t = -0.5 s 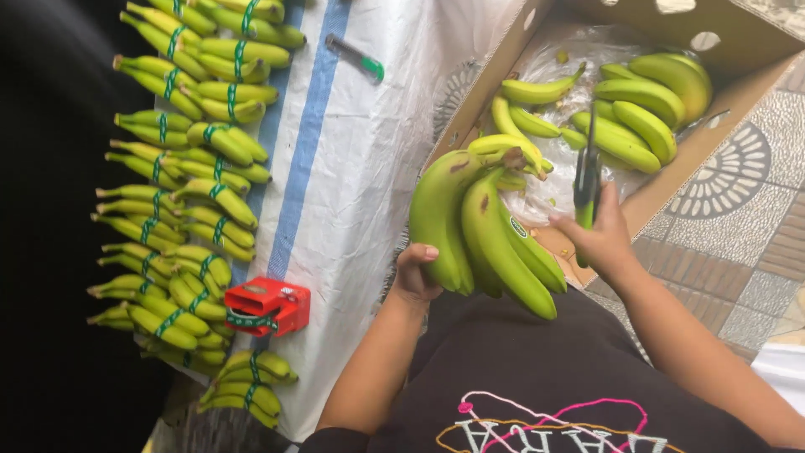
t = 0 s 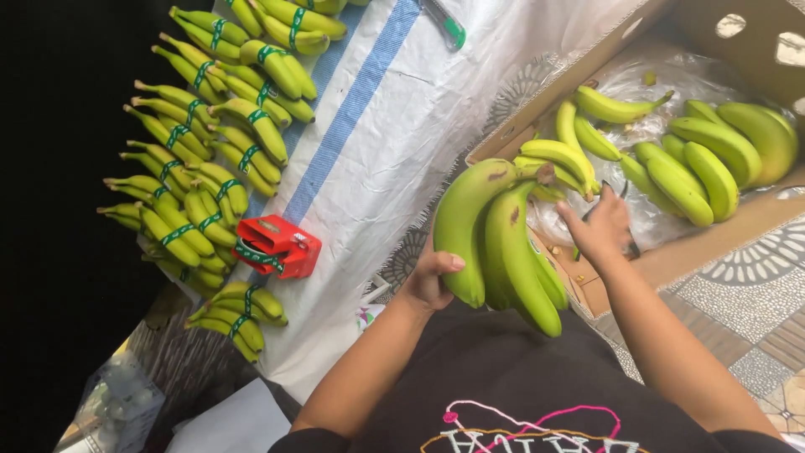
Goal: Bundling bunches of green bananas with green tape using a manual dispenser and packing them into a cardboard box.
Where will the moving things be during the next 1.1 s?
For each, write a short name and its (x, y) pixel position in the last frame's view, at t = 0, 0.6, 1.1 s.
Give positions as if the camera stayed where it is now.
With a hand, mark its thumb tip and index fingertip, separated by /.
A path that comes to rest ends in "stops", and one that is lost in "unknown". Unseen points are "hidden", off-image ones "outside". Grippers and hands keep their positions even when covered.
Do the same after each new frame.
large bunch of green bananas: (496, 242) (526, 242) (564, 227)
left hand: (469, 264)/(469, 188) (467, 262)/(486, 202) (499, 262)/(509, 188)
right hand: (559, 204)/(604, 187) (563, 294)/(566, 252) (606, 304)/(601, 218)

